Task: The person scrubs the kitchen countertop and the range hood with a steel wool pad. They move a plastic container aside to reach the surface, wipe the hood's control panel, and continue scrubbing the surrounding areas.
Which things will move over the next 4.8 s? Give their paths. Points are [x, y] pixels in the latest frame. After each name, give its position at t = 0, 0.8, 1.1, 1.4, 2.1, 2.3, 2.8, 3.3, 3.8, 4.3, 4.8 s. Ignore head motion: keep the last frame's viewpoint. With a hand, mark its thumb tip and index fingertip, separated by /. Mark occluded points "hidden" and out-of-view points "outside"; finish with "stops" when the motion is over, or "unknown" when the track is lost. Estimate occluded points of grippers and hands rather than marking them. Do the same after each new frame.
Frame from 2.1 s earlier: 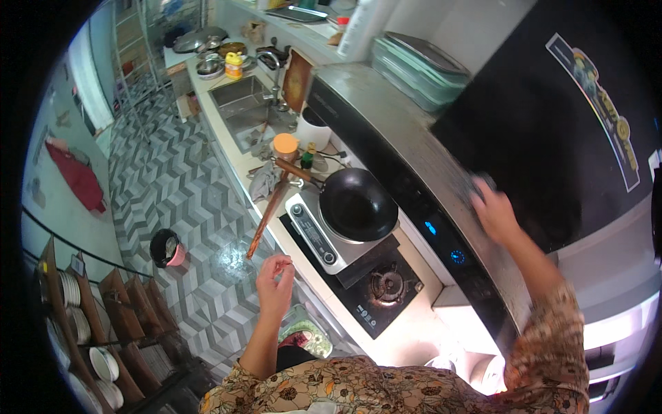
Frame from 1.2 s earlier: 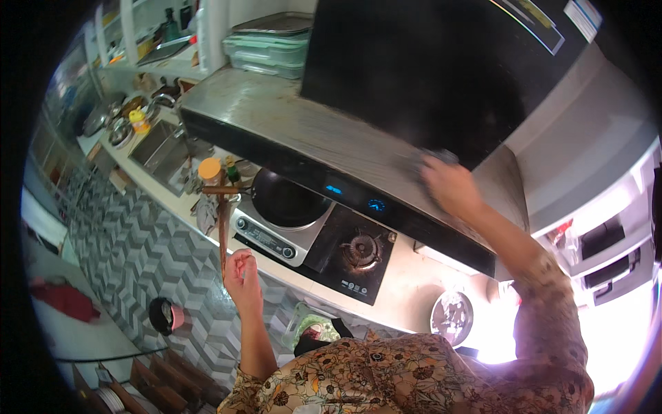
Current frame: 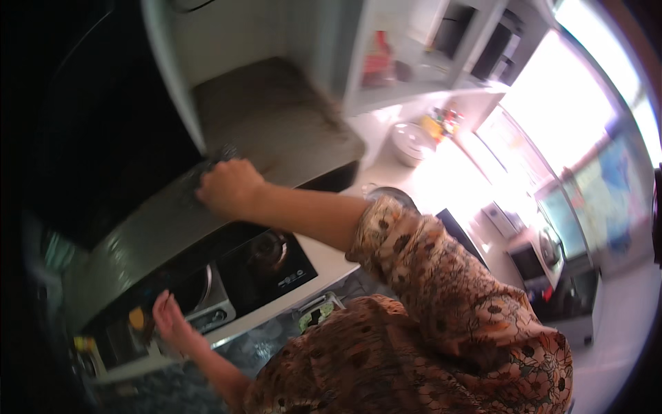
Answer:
steel wool pad: [217, 166] [221, 166] [232, 160] [213, 114] [219, 148] [212, 109] [216, 129] [272, 70] [266, 138] [279, 61] [294, 79]
left hand: [170, 303]/[165, 295] [161, 288]/[154, 284] [166, 227]/[162, 225] [170, 231]/[165, 227] [174, 231]/[169, 225] [172, 231]/[168, 224] [173, 232]/[168, 225] [171, 236]/[164, 228] [171, 227]/[164, 222] stops
right hand: [207, 199]/[219, 196] [225, 176]/[231, 168] [248, 162]/[230, 160] [227, 115]/[210, 119] [244, 149]/[220, 152] [227, 113]/[214, 113] [228, 133]/[215, 130] [275, 82]/[275, 79] [282, 142]/[273, 133] [284, 64]/[286, 64] [298, 86]/[304, 86]

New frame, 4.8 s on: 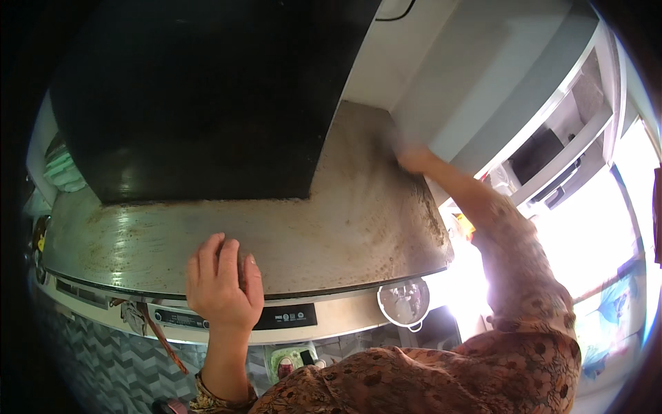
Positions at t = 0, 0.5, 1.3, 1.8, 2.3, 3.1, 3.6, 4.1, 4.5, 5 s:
steel wool pad: [396, 143] [428, 211] [285, 200] [142, 156] [105, 176] [176, 199] [97, 194] [61, 219] [57, 201] [50, 251]
left hand: [243, 258]/[234, 242] [242, 253]/[230, 239] [221, 256]/[210, 245] [168, 263]/[154, 255] [158, 263]/[147, 258] [177, 224]/[174, 218] [111, 205]/[111, 194] [71, 238]/[69, 229] [60, 214]/[61, 213] [55, 266]/[57, 261]
right hand: [397, 152]/[400, 154] [429, 223]/[432, 210] [291, 208]/[286, 193] [161, 155]/[142, 155] [116, 189]/[111, 185] [306, 293]/[282, 264] [307, 301]/[291, 258] [320, 299]/[304, 254] [324, 298]/[305, 256] [318, 301]/[304, 253]

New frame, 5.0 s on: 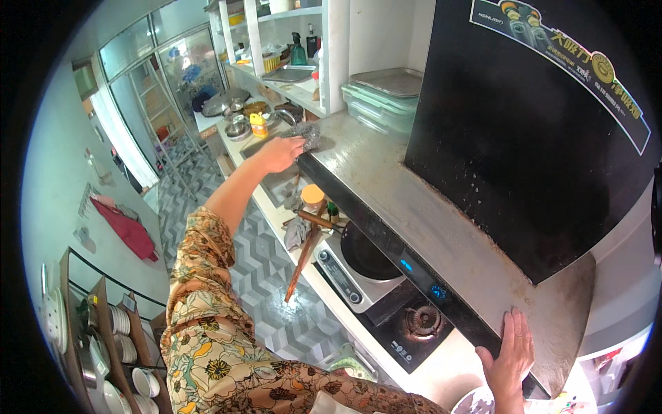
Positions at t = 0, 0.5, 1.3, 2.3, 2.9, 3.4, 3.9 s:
steel wool pad: [305, 136] [353, 126] [410, 184] [327, 114] [369, 131] [374, 137] [394, 142]
left hand: [301, 148]/[304, 147] [352, 134]/[347, 136] [406, 201]/[403, 197] [336, 126]/[330, 127] [363, 137]/[363, 138] [376, 144]/[376, 140] [400, 157]/[400, 146]
right hand: [480, 352]/[511, 315] [482, 347]/[513, 314] [484, 345]/[515, 313] [479, 349]/[513, 314] [483, 348]/[517, 314] [480, 343]/[513, 312] [482, 339]/[516, 310]

